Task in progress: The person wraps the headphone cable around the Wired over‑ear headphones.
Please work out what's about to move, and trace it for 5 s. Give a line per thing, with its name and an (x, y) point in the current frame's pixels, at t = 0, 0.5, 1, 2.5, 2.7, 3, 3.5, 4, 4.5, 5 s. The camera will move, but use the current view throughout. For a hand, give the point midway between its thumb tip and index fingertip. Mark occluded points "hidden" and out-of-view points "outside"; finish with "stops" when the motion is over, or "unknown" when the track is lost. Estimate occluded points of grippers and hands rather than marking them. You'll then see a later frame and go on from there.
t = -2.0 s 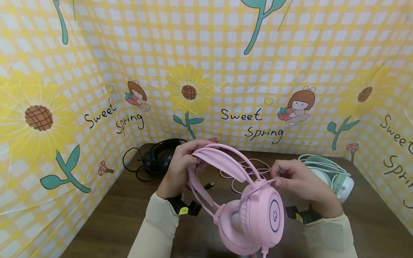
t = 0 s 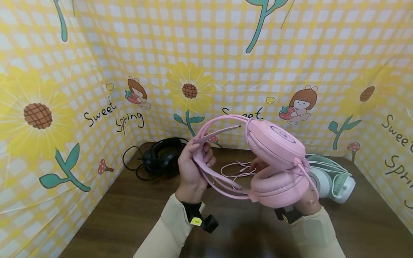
pink over-ear headphones with cable: (261, 163) (249, 146) (243, 143) (232, 143) (228, 141) (227, 143) (228, 151) (227, 162) (219, 165) (223, 175)
left hand: (196, 140) (183, 138) (181, 136) (182, 132) (185, 134) (191, 134) (200, 138) (202, 143) (202, 145) (204, 151)

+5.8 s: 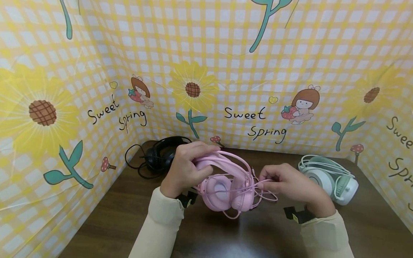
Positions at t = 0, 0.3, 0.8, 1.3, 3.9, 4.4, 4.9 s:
pink over-ear headphones with cable: (228, 181) (230, 187) (233, 197) (246, 206) (263, 168) (253, 155) (246, 147)
left hand: (208, 156) (203, 156) (206, 155) (210, 158) (202, 141) (191, 138) (185, 135)
right hand: (252, 185) (254, 185) (257, 190) (263, 189) unknown

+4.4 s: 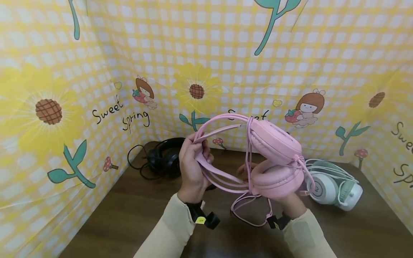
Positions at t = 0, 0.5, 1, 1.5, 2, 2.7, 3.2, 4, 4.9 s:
pink over-ear headphones with cable: (258, 158) (250, 150) (246, 146) (240, 143) (234, 142) (229, 144) (232, 148) (236, 159) (233, 167)
left hand: (195, 139) (189, 137) (186, 135) (183, 134) (182, 132) (187, 132) (195, 134) (211, 141) (212, 145)
right hand: (261, 158) (234, 181) (233, 183) (230, 186) (230, 191) (231, 192) (236, 190) (242, 189) (247, 188)

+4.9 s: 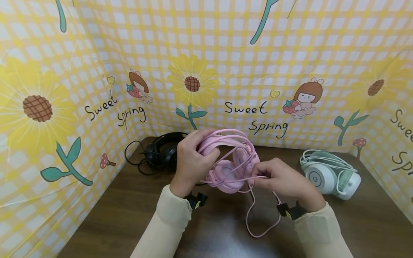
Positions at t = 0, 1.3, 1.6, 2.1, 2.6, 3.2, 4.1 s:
pink over-ear headphones with cable: (230, 161) (231, 172) (230, 173) (231, 177) (232, 181) (235, 187) (243, 199)
left hand: (208, 139) (211, 147) (208, 146) stops
right hand: (245, 182) (250, 177) (251, 178) (254, 178) (254, 179) (257, 182) (260, 176)

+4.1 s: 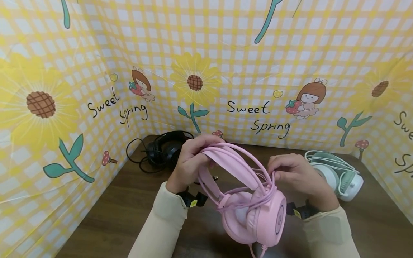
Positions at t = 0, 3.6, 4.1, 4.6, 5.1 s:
pink over-ear headphones with cable: (245, 199) (254, 148) (248, 140) (244, 137) (241, 136)
left hand: (209, 148) (188, 129) (184, 128) (181, 125) (181, 125)
right hand: (262, 176) (241, 164) (230, 176) (229, 178) (227, 181)

